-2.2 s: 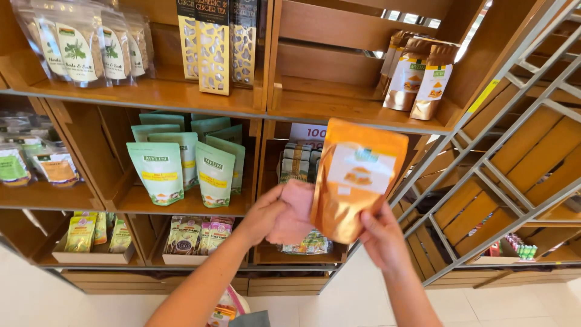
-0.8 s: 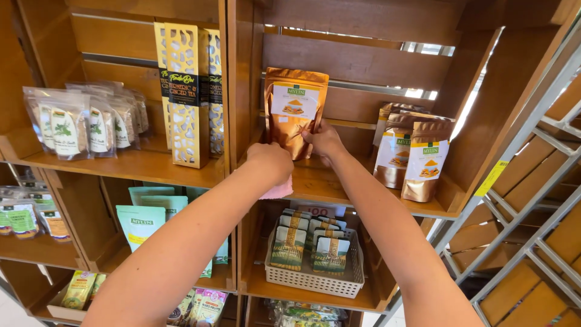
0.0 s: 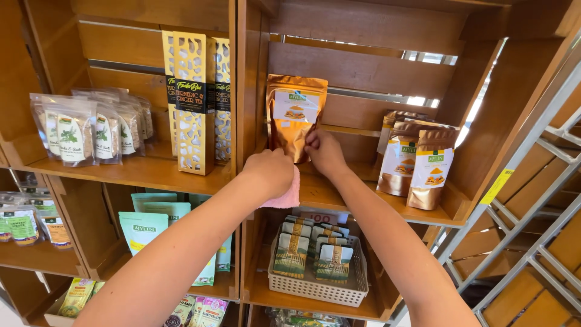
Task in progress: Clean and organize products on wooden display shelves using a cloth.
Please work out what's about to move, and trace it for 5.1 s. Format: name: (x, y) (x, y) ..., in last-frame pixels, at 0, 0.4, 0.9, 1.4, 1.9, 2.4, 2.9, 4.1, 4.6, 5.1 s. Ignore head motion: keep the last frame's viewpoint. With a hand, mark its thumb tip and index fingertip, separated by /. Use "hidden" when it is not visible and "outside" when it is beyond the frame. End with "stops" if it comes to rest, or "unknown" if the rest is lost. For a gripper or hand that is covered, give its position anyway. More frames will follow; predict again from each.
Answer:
large orange foil Mylin pouch: (295, 117) (277, 144) stops
pink cleaning cloth: (287, 192) (276, 210) (249, 294) outside outside outside outside outside outside outside
left hand: (281, 173)/(283, 168) (259, 193)/(280, 175) (232, 291)/(261, 240) outside/(252, 315) outside outside outside outside outside outside
right hand: (306, 150)/(309, 144) (299, 177)/(297, 165) (277, 284)/(279, 253) outside/(277, 321) outside outside outside outside outside outside

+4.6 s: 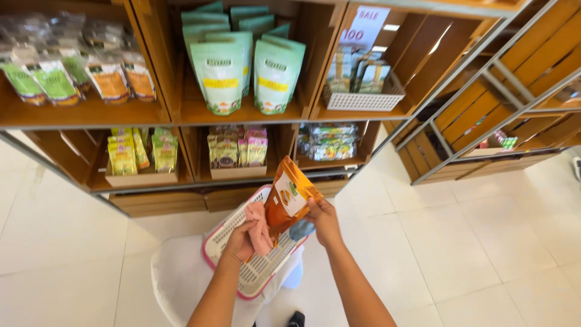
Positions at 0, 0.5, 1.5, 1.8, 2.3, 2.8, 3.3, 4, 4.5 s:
pink cleaning cloth: (259, 227) (352, 213) (382, 170) (370, 122) (373, 97) (403, 107) (455, 103) (450, 117) (468, 84)
large orange foil Mylin pouch: (289, 197) (391, 174) (410, 122) (401, 105) (390, 93) (401, 98) (432, 92) (429, 95) (414, 106)
left hand: (254, 220)/(261, 216) (349, 204)/(355, 189) (390, 168)/(389, 159) (377, 125)/(363, 105) (365, 105)/(371, 91) (391, 110)/(403, 103) (445, 110)/(459, 104) (454, 127)/(458, 127) (464, 90)/(470, 85)
right hand: (311, 198)/(307, 196) (411, 175)/(403, 165) (404, 152)/(402, 139) (397, 134)/(393, 124) (387, 122)/(384, 111) (404, 123)/(397, 117) (461, 104)/(426, 104) (458, 114)/(423, 110) (419, 129)/(420, 115)

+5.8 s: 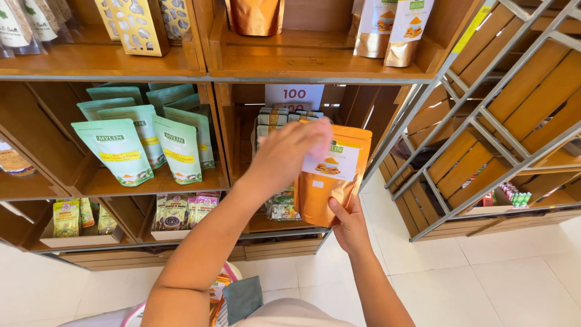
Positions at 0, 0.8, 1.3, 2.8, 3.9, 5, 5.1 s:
pink cleaning cloth: (320, 139) (343, 156) (319, 170) (285, 190) (311, 210) (340, 178) (355, 187)
large orange foil Mylin pouch: (330, 174) (333, 169) (341, 165) (318, 159) (346, 185) (332, 196) (332, 195)
left hand: (299, 142)/(326, 138) (328, 164)/(349, 155) (303, 173)/(324, 163) (287, 185)/(291, 168) (295, 213)/(313, 204) (334, 186)/(347, 177) (349, 195)/(363, 186)
right hand: (332, 201)/(341, 183) (337, 199)/(345, 181) (348, 193)/(354, 175) (329, 176)/(351, 163) (354, 208)/(334, 199) (345, 217)/(339, 200) (345, 216)/(340, 199)

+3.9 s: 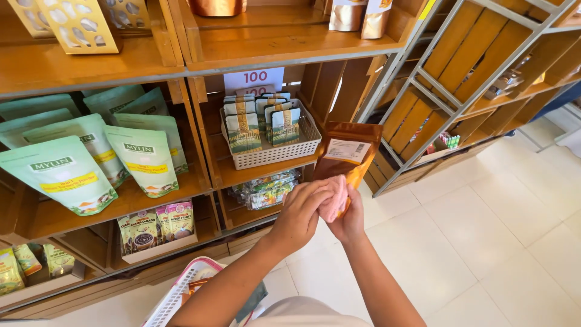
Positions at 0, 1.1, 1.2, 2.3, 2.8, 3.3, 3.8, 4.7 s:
pink cleaning cloth: (333, 197) (351, 161) (366, 166) (332, 161) (321, 145) (321, 178) (342, 191) (311, 196)
large orange foil Mylin pouch: (344, 165) (331, 178) (331, 178) (337, 179) (332, 180) (337, 171) (342, 164) (361, 156)
left hand: (317, 204)/(335, 191) (347, 170)/(356, 159) (364, 175)/(373, 164) (312, 162)/(338, 152) (306, 154)/(327, 138) (305, 185)/(327, 175) (320, 201)/(345, 185) (309, 198)/(296, 173)
right hand: (357, 185)/(335, 181) (348, 195)/(336, 180) (348, 194)/(337, 179) (356, 197)/(346, 186) (349, 200)/(341, 186) (358, 186)/(343, 180) (359, 174)/(344, 170) (383, 184)/(358, 158)

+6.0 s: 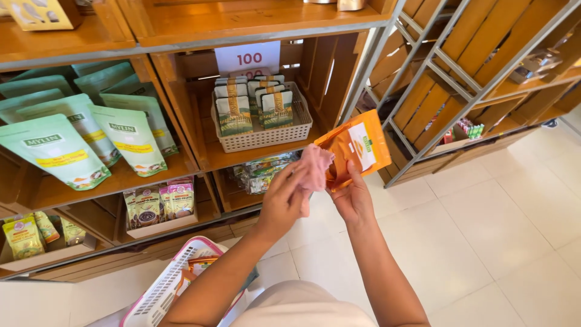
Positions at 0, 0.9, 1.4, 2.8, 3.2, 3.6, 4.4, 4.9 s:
pink cleaning cloth: (312, 174) (319, 183) (299, 137) (258, 273) (208, 293) (207, 306) hidden hidden
large orange foil Mylin pouch: (352, 152) (378, 140) (315, 155) (293, 251) (265, 269) (243, 285) (251, 250) (286, 231)
left hand: (300, 185)/(310, 166) (298, 191)/(320, 173) (288, 153)/(305, 136) (247, 287)/(258, 272) (202, 305)/(206, 289) (205, 312)/(207, 304) (224, 275)/(223, 252) (257, 274)/(252, 244)
right hand: (353, 161)/(343, 159) (359, 162)/(364, 156) (308, 183)/(315, 172) (287, 274)/(292, 264) (258, 291)/(267, 282) (237, 309)/(247, 299) (255, 274)/(260, 259) (295, 262)/(297, 239)

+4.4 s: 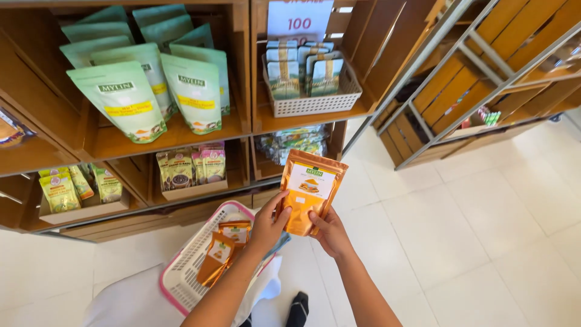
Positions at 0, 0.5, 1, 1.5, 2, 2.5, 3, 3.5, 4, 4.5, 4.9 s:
large orange foil Mylin pouch: (309, 193) (360, 163) (358, 108) outside outside outside outside outside outside outside outside
left hand: (289, 209)/(287, 191) (343, 191)/(341, 166) (335, 138)/(332, 106) (367, 22)/outside outside outside outside outside outside outside outside
right hand: (310, 214)/(312, 204) (358, 194)/(359, 178) (355, 144)/(358, 125) (380, 46)/(385, 28) outside outside outside outside outside outside outside

